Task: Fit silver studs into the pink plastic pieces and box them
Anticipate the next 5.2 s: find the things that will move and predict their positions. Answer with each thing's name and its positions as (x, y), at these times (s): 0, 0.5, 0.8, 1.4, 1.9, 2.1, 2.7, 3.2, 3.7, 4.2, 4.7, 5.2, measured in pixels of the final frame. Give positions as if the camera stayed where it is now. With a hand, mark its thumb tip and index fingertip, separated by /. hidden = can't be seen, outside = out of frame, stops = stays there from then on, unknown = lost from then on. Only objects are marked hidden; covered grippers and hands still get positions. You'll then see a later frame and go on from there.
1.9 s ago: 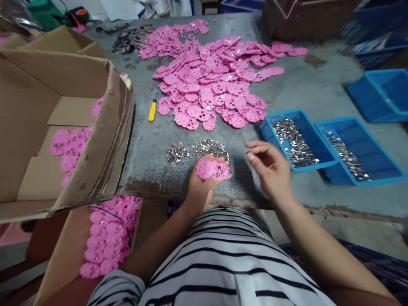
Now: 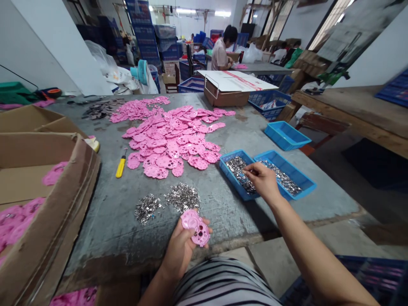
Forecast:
pink plastic piece: (195, 228) (186, 225) (187, 225) (182, 224) (185, 222) (188, 223) (189, 221) (190, 220) (190, 225) (190, 225) (188, 220) (182, 216)
left hand: (197, 224)/(195, 209) (202, 222)/(192, 210) (204, 225)/(193, 212) (196, 225)/(191, 218) (178, 213)/(187, 205) (179, 213)/(188, 208) (182, 210)/(191, 205) (183, 209)/(191, 205) (182, 213)/(194, 214) (184, 213)/(194, 214) (181, 210)/(190, 206) (185, 220)/(177, 197)
right hand: (241, 171)/(240, 173) (195, 226)/(195, 227) (200, 226)/(194, 226) (201, 225)/(198, 229) (194, 220)/(197, 226) (193, 223)/(195, 230) (192, 223)/(197, 229) (190, 223)/(197, 220) (241, 180)/(240, 180) (242, 174)/(243, 175) (203, 207)/(210, 206) (190, 217)/(198, 217)

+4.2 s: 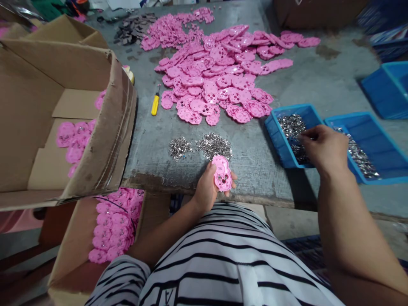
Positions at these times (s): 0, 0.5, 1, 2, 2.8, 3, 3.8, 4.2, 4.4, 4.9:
pink plastic piece: (221, 173) (220, 169) (217, 163) (219, 163) (221, 171) stops
left hand: (218, 161)/(227, 166) (216, 158)/(225, 158) (222, 167)/(214, 145) (224, 166)/(213, 143) (228, 170)/(225, 162) (229, 171)/(226, 163) (230, 173)/(225, 160) (229, 172)/(224, 160) (234, 174)/(227, 163) (242, 174)/(225, 162)
right hand: (299, 138)/(302, 139) (247, 160)/(251, 162) (227, 167)/(234, 169) (226, 164)/(232, 165) unknown

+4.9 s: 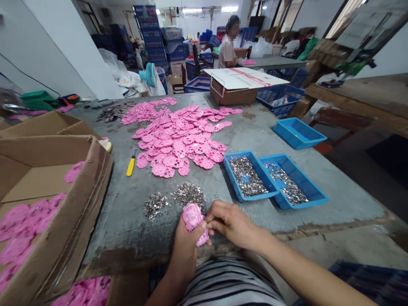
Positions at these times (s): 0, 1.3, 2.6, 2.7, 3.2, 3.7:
left hand: (210, 220)/(197, 210) (203, 220)/(189, 208) (183, 208)/(194, 201) (183, 209)/(194, 202) (185, 210)/(194, 202) (187, 210)/(194, 201)
right hand: (207, 221)/(207, 226) (199, 217)/(205, 226) (195, 221)/(199, 228) stops

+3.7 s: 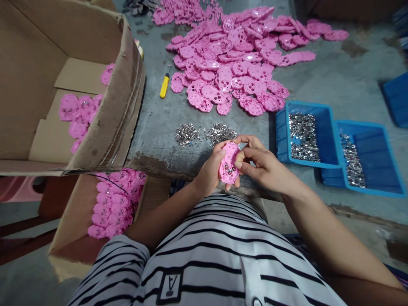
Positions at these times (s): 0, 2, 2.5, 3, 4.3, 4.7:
pink plastic piece: hidden hidden hidden hidden (259, 142) (245, 163)
right hand: (234, 162)/(239, 170) (228, 112)/(230, 104) (235, 113)/(238, 106) (238, 109)/(242, 105) (277, 143)/(274, 143) (293, 141)/(290, 139)

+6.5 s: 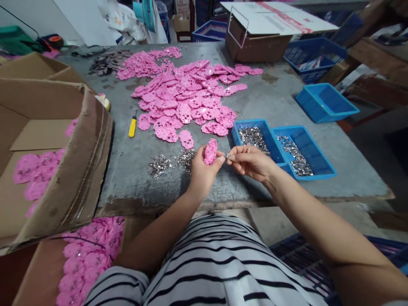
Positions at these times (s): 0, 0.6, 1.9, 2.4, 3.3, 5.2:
pink plastic piece: (210, 152) (212, 155) (213, 157) (212, 162) (210, 161) (213, 167)
left hand: (224, 158)/(217, 153) (224, 160)/(220, 151) (231, 161)/(223, 150) (227, 162)/(223, 155) (225, 167)/(216, 161) unknown
right hand: (229, 159)/(231, 159) (220, 168)/(230, 165) (254, 149)/(259, 152) (225, 162)/(228, 164) (218, 166)/(225, 170) (216, 170)/(222, 176)

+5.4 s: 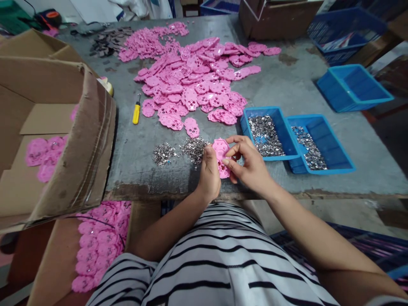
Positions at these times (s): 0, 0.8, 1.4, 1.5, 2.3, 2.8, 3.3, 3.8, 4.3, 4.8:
pink plastic piece: (221, 158) (219, 160) (219, 162) (219, 161) (217, 161) (218, 159) (215, 159) (211, 153) (205, 152) (192, 158)
left hand: (207, 140)/(223, 145) (206, 142)/(225, 153) (210, 143)/(224, 155) (210, 143)/(224, 155) (213, 143)/(220, 153) (226, 147)/(223, 152) (226, 150)/(221, 152) (231, 152)/(217, 148) (226, 153)/(215, 151) (200, 149)/(197, 153)
right hand: (222, 160)/(226, 161) (267, 143)/(265, 142) (267, 137)/(264, 134) (265, 137)/(264, 136) (267, 126)/(271, 127) (239, 148)/(238, 145) (233, 148)/(236, 150) (227, 151)/(225, 152) (223, 153)/(223, 153) (236, 158)/(237, 157)

